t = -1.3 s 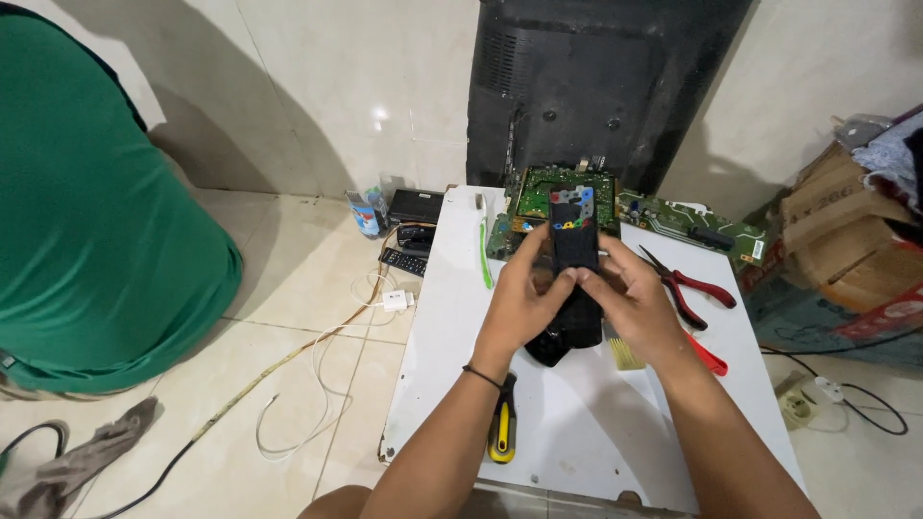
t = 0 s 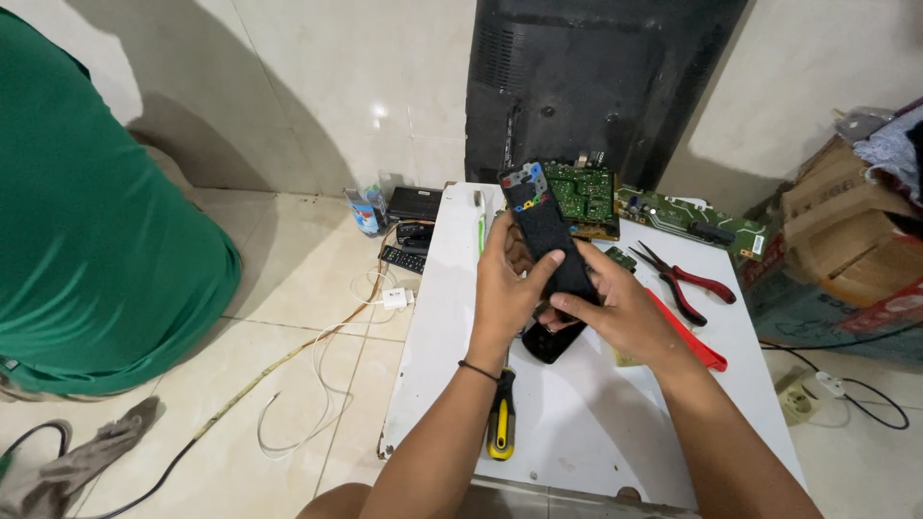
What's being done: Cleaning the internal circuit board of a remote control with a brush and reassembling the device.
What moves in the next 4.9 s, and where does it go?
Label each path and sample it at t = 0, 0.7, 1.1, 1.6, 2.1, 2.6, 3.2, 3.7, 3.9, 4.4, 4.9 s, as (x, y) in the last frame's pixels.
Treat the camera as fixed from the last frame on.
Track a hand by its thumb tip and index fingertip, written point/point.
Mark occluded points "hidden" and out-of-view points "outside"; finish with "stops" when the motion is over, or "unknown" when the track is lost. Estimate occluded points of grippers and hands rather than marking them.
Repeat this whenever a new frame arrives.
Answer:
black remote front shell with keypad: (549, 241) (545, 240) (541, 240) (546, 234) (548, 234) (543, 237) (554, 248) (567, 257) (570, 258) (581, 277) (579, 281)
left hand: (560, 254)/(524, 207) (559, 252)/(523, 205) (555, 247)/(518, 209) (563, 246)/(518, 203) (530, 236)/(534, 215) (523, 231)/(534, 225) (536, 235)/(541, 244) (552, 246)/(553, 249) (554, 248)/(554, 243) (569, 263)/(566, 258) (571, 262)/(567, 258)
right hand: (553, 303)/(552, 243) (568, 287)/(557, 243) (569, 273)/(554, 247) (562, 271)/(559, 251) (550, 289)/(576, 223) (560, 278)/(555, 256) (573, 276)/(564, 261) (580, 259)/(571, 242) (583, 260)/(574, 251) (601, 249)/(589, 257) (615, 235)/(596, 253)

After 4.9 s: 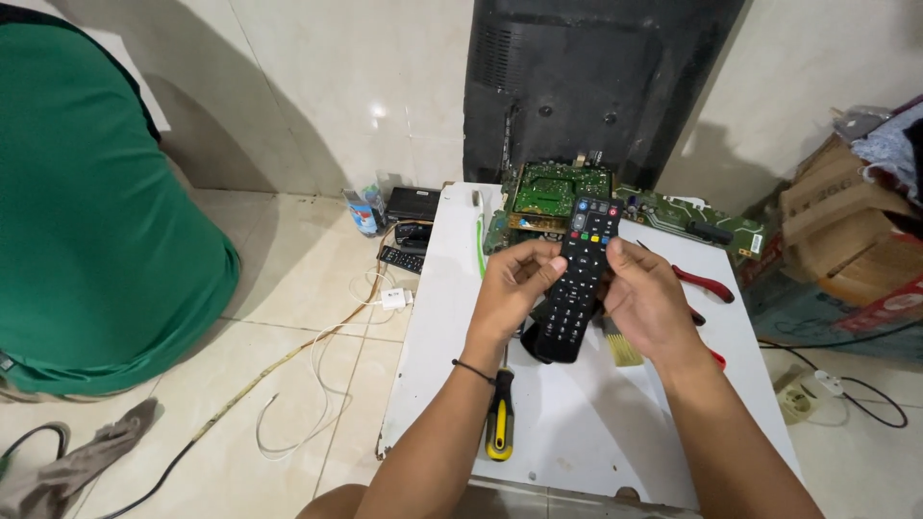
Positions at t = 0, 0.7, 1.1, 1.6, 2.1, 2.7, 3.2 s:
black remote front shell with keypad: (577, 280) (576, 286) (579, 289) (580, 289) (584, 288) (533, 245) (639, 223)
left hand: (569, 261)/(565, 257) (568, 267)/(571, 253) (569, 269)/(572, 257) (573, 271)/(578, 257) (577, 276)/(582, 257) (519, 225)/(532, 219) (592, 281)/(582, 257)
right hand: (613, 234)/(593, 252) (622, 233)/(602, 242) (625, 235)/(602, 246) (630, 235)/(614, 233) (649, 227)/(623, 234) (623, 231)/(616, 218) (620, 249)/(642, 211)

